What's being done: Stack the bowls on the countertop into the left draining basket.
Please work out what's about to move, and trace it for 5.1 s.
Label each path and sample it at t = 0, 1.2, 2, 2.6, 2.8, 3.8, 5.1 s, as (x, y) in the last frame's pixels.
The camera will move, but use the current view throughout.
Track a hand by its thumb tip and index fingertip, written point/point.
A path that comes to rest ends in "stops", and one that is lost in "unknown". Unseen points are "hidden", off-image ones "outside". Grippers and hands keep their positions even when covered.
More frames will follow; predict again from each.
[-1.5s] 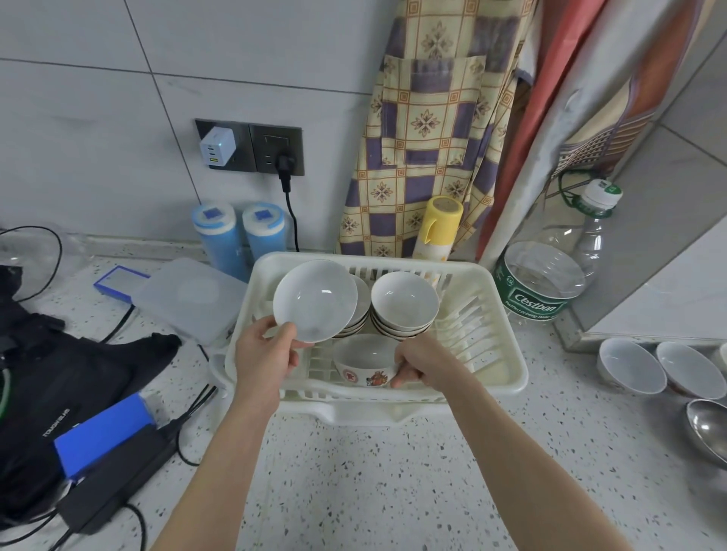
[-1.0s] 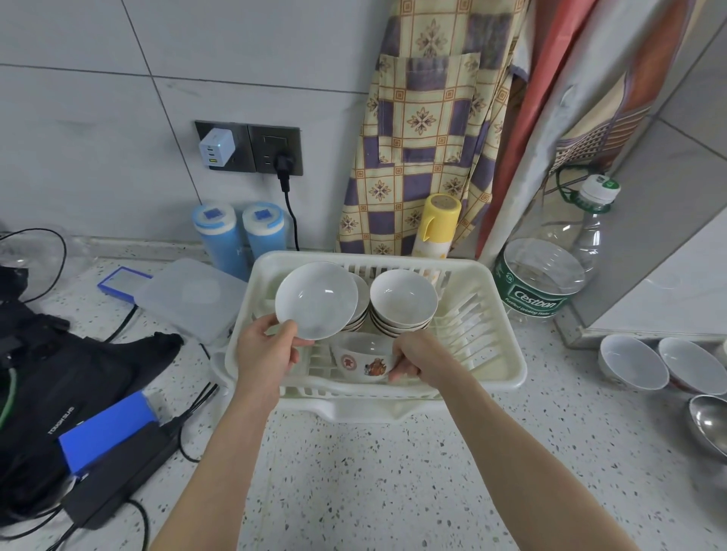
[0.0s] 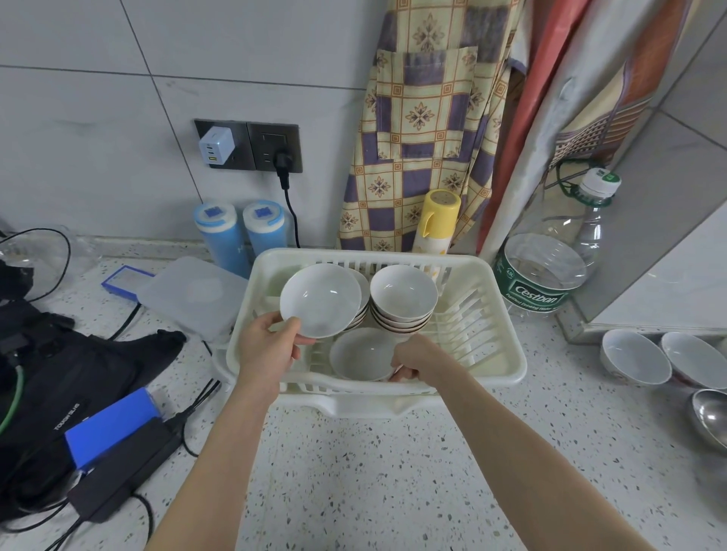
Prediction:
white ceramic bowl: (320, 300) (370, 349) (369, 353) (368, 353) (367, 353) (345, 351) (345, 351)
left hand: (292, 325)/(296, 313) (337, 348)/(334, 352) (333, 358)/(333, 361) (333, 357)/(326, 363) (331, 356)/(325, 362) (522, 395)/(537, 393) outside
right hand: (403, 365)/(403, 365) (407, 352)/(397, 355) (409, 352)/(404, 344) (408, 363)/(405, 369) (403, 361)/(404, 369) (621, 382)/(603, 374) outside

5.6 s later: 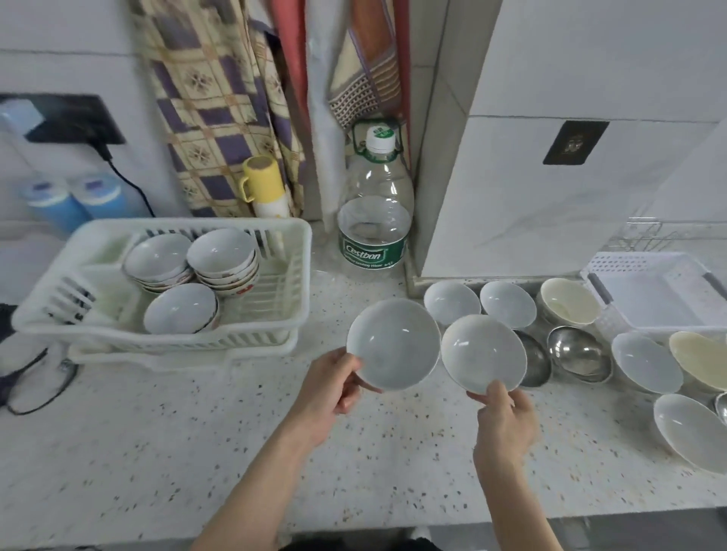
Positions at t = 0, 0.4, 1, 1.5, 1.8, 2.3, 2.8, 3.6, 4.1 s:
white ceramic bowl: (393, 344) (153, 297) (61, 247) (104, 260) (101, 259) (111, 262) (123, 267) (166, 301) (174, 305)
white ceramic bowl: (484, 354) (278, 285) (157, 287) (159, 300) (166, 304) (174, 307) (182, 309) hidden hidden
left hand: (359, 367)/(371, 367) (159, 331)/(172, 333) (77, 282)/(91, 280) (103, 288)/(116, 282) (100, 288)/(113, 283) (106, 288)/(120, 284) (110, 291)/(124, 289) (141, 311)/(147, 295) (149, 317)/(150, 296)
right hand: (490, 391)/(482, 387) (316, 317)/(320, 307) (212, 293)/(200, 300) (206, 296)/(196, 309) (202, 298)/(195, 310) (206, 305)/(204, 315) (210, 291)/(217, 305) (203, 304)/(201, 299) (203, 305)/(211, 286)

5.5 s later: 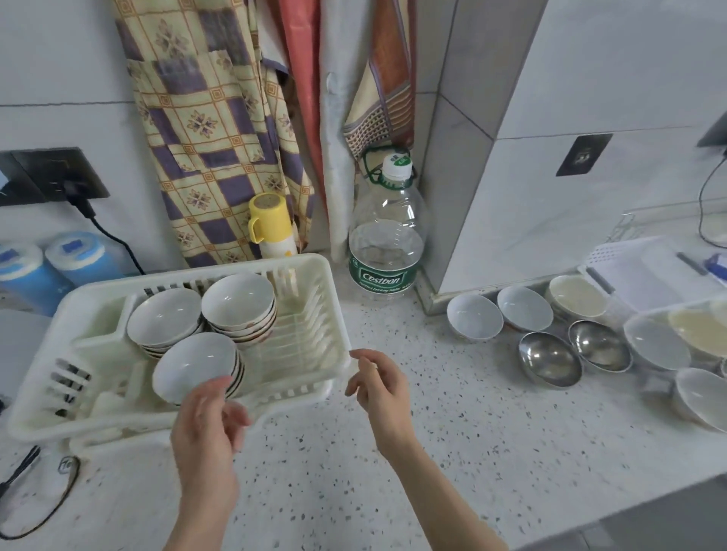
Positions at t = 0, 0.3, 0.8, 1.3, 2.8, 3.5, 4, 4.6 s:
white ceramic bowl: (475, 317) (475, 317) (475, 317) (470, 316) (302, 322) (160, 349) (158, 330) (165, 329)
white ceramic bowl: (525, 309) (525, 309) (525, 309) (522, 307) (385, 292) (278, 347) (264, 358) (267, 359)
left hand: (226, 384)/(234, 383) (405, 384)/(419, 387) (481, 351)/(470, 355) (468, 339)/(466, 335) (288, 360)/(299, 356) (145, 386)/(159, 374) (140, 364)/(154, 359) (148, 360)/(157, 353)
right hand: (361, 361)/(347, 356) (466, 364)/(453, 360) (567, 336)/(560, 328) (552, 320)/(550, 328) (423, 304)/(416, 313) (316, 330)/(315, 333) (306, 349)/(300, 352) (309, 360)/(312, 348)

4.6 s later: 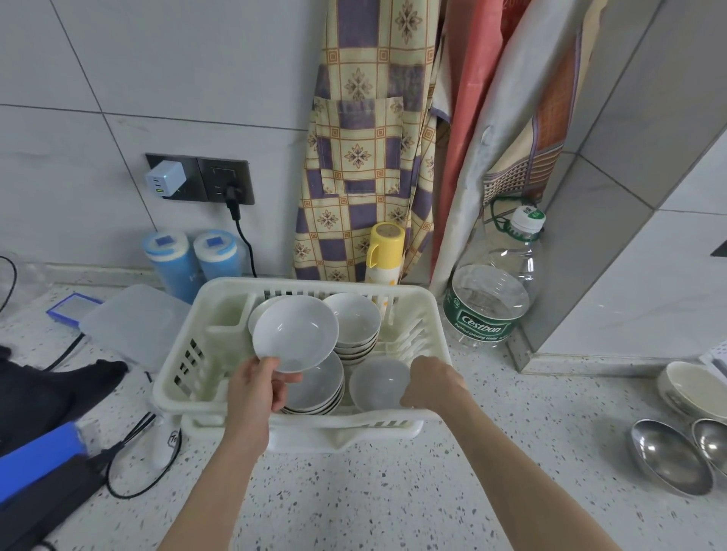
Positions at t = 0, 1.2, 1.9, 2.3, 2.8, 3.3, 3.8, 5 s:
white ceramic bowl: (295, 334) (301, 335) (310, 335) (372, 346) (389, 370) (385, 376) stops
left hand: (277, 360)/(284, 355) (282, 360)/(290, 357) (287, 359)/(295, 359) (338, 358)/(346, 364) (367, 373)/(358, 362) (380, 398)/(380, 398) (383, 402)/(372, 387) (446, 437)/(456, 429)
right hand: (412, 394)/(414, 382) (393, 403)/(406, 381) (410, 363)/(420, 370) (407, 331)/(399, 341) (434, 365)/(424, 374) (428, 379)/(422, 379) (421, 383)/(416, 382) (533, 406)/(517, 392)

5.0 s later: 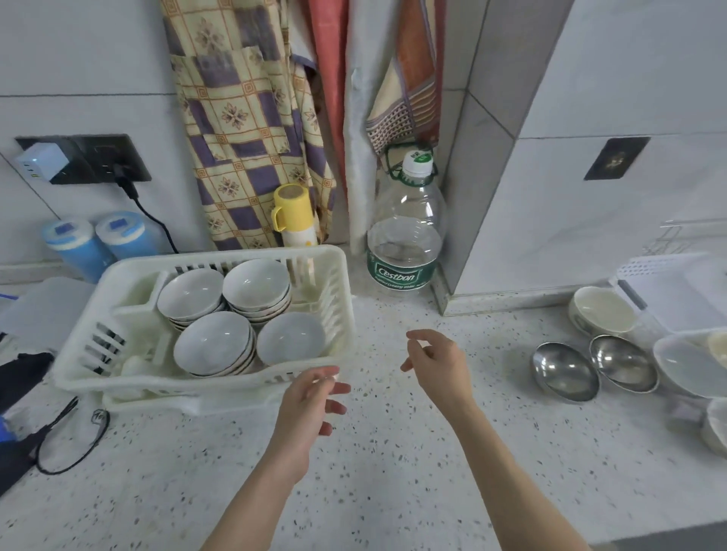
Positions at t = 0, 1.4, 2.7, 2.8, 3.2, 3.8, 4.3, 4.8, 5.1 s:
white ceramic bowl: (717, 426) (717, 426) (622, 391) (608, 384) (501, 379) (397, 340) (242, 328) (196, 328) (197, 311)
bluish-white ceramic bowl: (691, 367) (691, 367) (707, 376) (711, 379) (675, 377) (559, 317) (385, 304) (291, 324) (283, 331)
left hand: (330, 379)/(339, 371) outside/(690, 433) (631, 423)/(620, 402) (613, 417)/(607, 398) (490, 407)/(491, 389) (393, 378)/(396, 366) (227, 368)/(239, 357) (177, 360)/(182, 344) (184, 347)/(188, 336)
right hand: (415, 342)/(405, 331) outside (724, 403)/(708, 405) (726, 408)/(710, 410) (681, 417)/(670, 416) (581, 348)/(580, 355) (419, 324)/(408, 331) (322, 320)/(330, 336) (316, 327)/(316, 340)

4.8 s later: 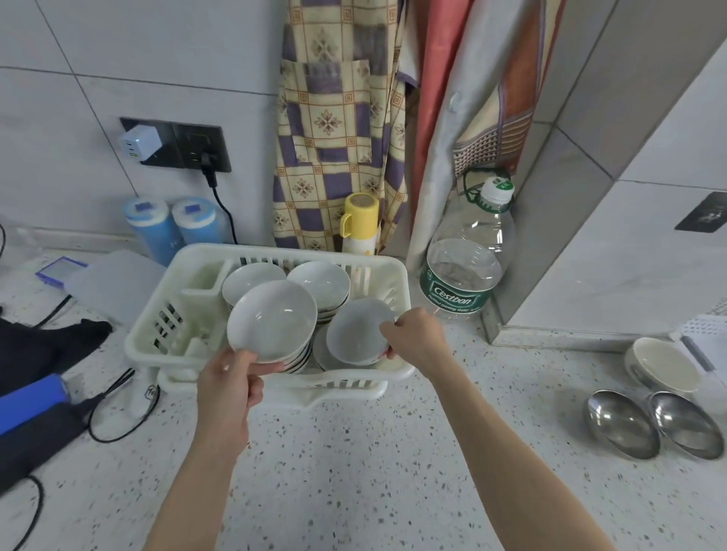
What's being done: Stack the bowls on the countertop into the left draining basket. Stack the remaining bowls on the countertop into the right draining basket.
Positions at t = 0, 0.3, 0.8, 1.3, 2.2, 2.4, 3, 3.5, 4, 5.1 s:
white ceramic bowl: (271, 322) (272, 305) (285, 307) (298, 307) (351, 335) (350, 338) (347, 339) (352, 339) (352, 339) hidden
bluish-white ceramic bowl: (360, 332) (350, 338) (349, 340) (348, 342) hidden hidden hidden hidden hidden hidden
left hand: (253, 351)/(258, 336) (258, 339)/(262, 328) (272, 336)/(275, 324) (275, 335)/(278, 319) (320, 341)/(322, 319) (317, 346)/(323, 326) (319, 345)/(317, 333) (358, 376)/(361, 380) (657, 509)/(657, 509) outside
right hand: (392, 332)/(395, 350) (382, 339)/(380, 351) (382, 347)/(386, 354) (384, 319)/(387, 320) (390, 336)/(384, 332) (389, 339)/(384, 337) (384, 332)/(385, 332) (453, 376)/(440, 359) outside outside

